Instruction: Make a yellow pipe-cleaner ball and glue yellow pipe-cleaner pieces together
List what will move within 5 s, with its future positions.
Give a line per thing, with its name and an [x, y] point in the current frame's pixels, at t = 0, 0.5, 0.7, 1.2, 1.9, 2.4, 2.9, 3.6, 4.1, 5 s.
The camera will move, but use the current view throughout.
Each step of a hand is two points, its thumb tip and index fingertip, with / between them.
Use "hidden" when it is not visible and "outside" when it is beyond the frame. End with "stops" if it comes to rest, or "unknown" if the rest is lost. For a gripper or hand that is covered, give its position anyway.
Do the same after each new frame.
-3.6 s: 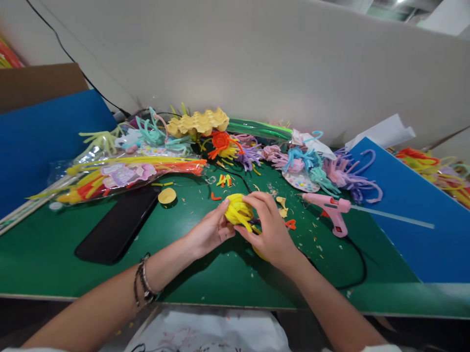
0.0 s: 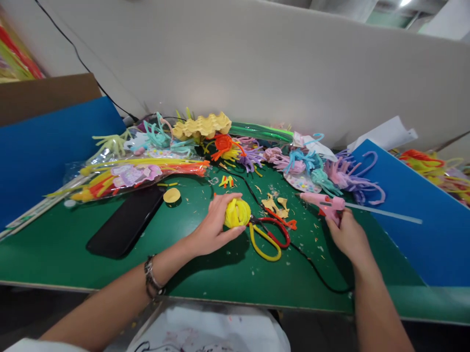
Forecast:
yellow pipe-cleaner ball: [237, 214] [237, 215] [238, 216] [237, 215] [237, 217] [237, 216] [237, 217] [241, 219] [243, 223] [242, 219]
pink hot glue gun: [328, 205] [298, 202] [291, 200] [293, 201] [293, 200] [295, 201] [295, 207] [339, 211] stops
left hand: [242, 225]/[242, 197] [243, 225]/[240, 193] [244, 225]/[241, 194] [241, 225]/[242, 194] [242, 227]/[244, 197] [241, 226]/[244, 195] [241, 227]/[245, 194] [248, 234]/[246, 206] [251, 242]/[251, 212] [250, 237]/[249, 218]
right hand: [327, 216]/[333, 210] [284, 212]/[301, 220] [285, 211]/[295, 217] [294, 209]/[291, 204] [293, 208]/[298, 213] [297, 210]/[299, 214] [295, 214]/[298, 214] [333, 223]/[336, 225] [296, 214]/[282, 207] [253, 225]/[248, 206]

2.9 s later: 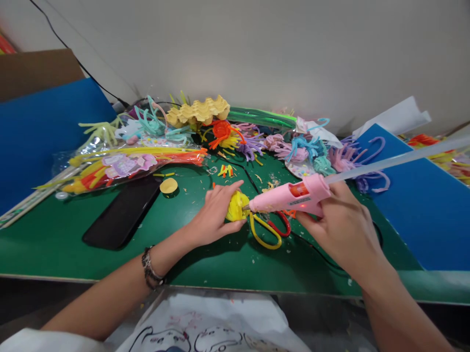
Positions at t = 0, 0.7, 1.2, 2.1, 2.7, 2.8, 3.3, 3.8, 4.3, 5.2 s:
pink hot glue gun: [297, 197] [342, 199] stops
scissors with red and yellow handles: [261, 219] [261, 219] [261, 219] [261, 219] [261, 219] [261, 219] [261, 219] [261, 219] [259, 210] [263, 204]
left hand: [241, 218]/[245, 184] [248, 224]/[246, 196] [252, 232]/[252, 202] [251, 228]/[249, 208] [249, 227]/[244, 214] [248, 226]/[243, 215] [247, 226]/[247, 215] [246, 221]/[240, 211] [245, 216]/[229, 192] [244, 207]/[235, 184]
right hand: [298, 204]/[301, 204] [335, 211]/[338, 213] [300, 204]/[284, 196] [253, 215]/[248, 196] [251, 220]/[244, 198] [250, 222]/[244, 198] [249, 225]/[242, 198] [275, 227]/[283, 223] [271, 223]/[265, 221] [259, 220]/[273, 213]

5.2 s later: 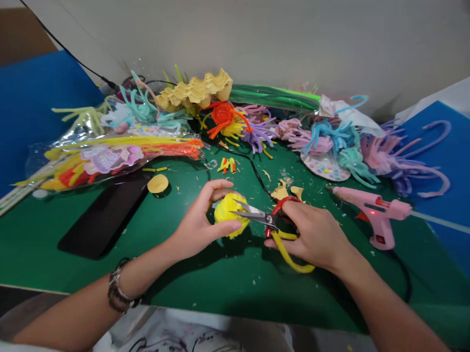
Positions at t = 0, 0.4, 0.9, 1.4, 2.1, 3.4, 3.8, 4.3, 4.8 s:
scissors with red and yellow handles: [269, 221] [271, 221] [268, 224] [265, 221] [262, 219] [267, 221] [277, 202] [276, 207] [277, 207]
left hand: [243, 223]/[233, 189] [246, 225]/[235, 191] [243, 224]/[237, 192] [241, 224]/[234, 193] [239, 221]/[232, 191] [242, 226]/[234, 191] [242, 223]/[240, 202] [241, 222]/[239, 208] [243, 225]/[239, 212]
right hand: [263, 235]/[282, 224] [267, 236]/[286, 224] [271, 233]/[284, 232] [267, 232]/[283, 234] [262, 231]/[278, 232] [258, 250]/[279, 233] [267, 220]/[286, 220] [265, 223]/[288, 223] [265, 223]/[288, 223]

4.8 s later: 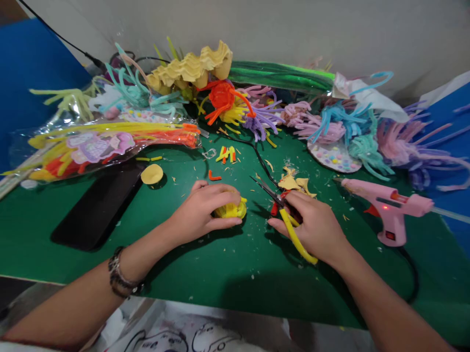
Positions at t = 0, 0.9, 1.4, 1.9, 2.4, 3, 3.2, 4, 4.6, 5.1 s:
yellow pipe-cleaner ball: [231, 207] [234, 209] [234, 209] [234, 209] [231, 204] [217, 182] [218, 182] [231, 196] [233, 203] [233, 198]
scissors with red and yellow handles: [280, 202] [276, 203] [274, 203] [275, 198] [277, 196] [281, 192] [278, 198] [270, 212] [273, 219] [272, 216]
left hand: [242, 220]/[238, 206] [131, 196]/[110, 173] [141, 194]/[112, 164] [234, 239]/[249, 186] [233, 223]/[240, 173] [209, 185]/[231, 164] [219, 191]/[234, 171] [233, 214]/[232, 185] [242, 229]/[232, 195] [242, 217]/[232, 190]
right hand: [266, 218]/[291, 218] [265, 214]/[288, 218] [263, 215]/[287, 218] [264, 212]/[284, 216] [265, 208]/[284, 213] [270, 202]/[286, 209] [263, 217]/[279, 212] [254, 230]/[276, 217] [256, 233]/[282, 223] [257, 233]/[279, 228]

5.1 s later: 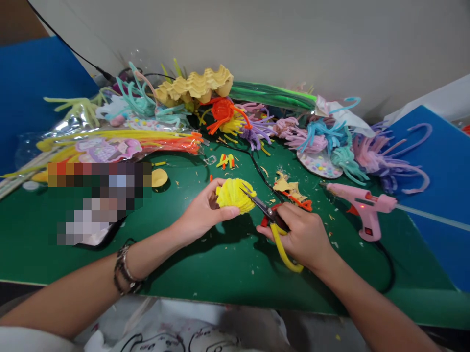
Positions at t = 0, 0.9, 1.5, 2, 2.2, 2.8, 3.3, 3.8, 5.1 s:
yellow pipe-cleaner ball: [236, 197] [234, 207] [237, 208] [236, 203] [233, 199] [228, 200] [227, 203] stops
scissors with red and yellow handles: [269, 213] [266, 212] [273, 201] [272, 208] [273, 207] [270, 213] [268, 215] stops
left hand: [246, 211]/[234, 191] [243, 218]/[241, 190] [248, 227]/[237, 194] [244, 217]/[246, 192] [241, 210]/[242, 188] [235, 212]/[238, 188] [236, 218]/[240, 194] [234, 218]/[239, 197] [237, 216]/[236, 196]
right hand: [258, 226]/[276, 225] [249, 235]/[269, 215] [261, 212]/[277, 205] [261, 220]/[277, 217] [265, 220]/[278, 218] [265, 229]/[281, 221] [263, 231]/[279, 222] [264, 231]/[280, 221] [270, 225]/[280, 222]

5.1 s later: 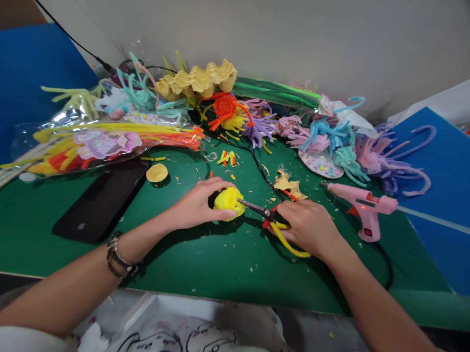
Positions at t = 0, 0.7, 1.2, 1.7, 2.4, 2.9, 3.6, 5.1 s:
yellow pipe-cleaner ball: [229, 203] [228, 194] [227, 194] [225, 201] [229, 201] stops
left hand: [237, 214]/[237, 193] [234, 208]/[236, 182] [234, 208]/[236, 182] [232, 215]/[235, 191] [232, 218]/[238, 191] [235, 218]/[236, 192] [233, 214]/[235, 190] [232, 210]/[235, 187]
right hand: [270, 224]/[280, 221] [273, 215]/[283, 223] [267, 216]/[278, 220] [274, 220]/[279, 219] [277, 216]/[278, 215] [279, 219]/[282, 217] [273, 218]/[275, 218] [270, 221]/[283, 229]

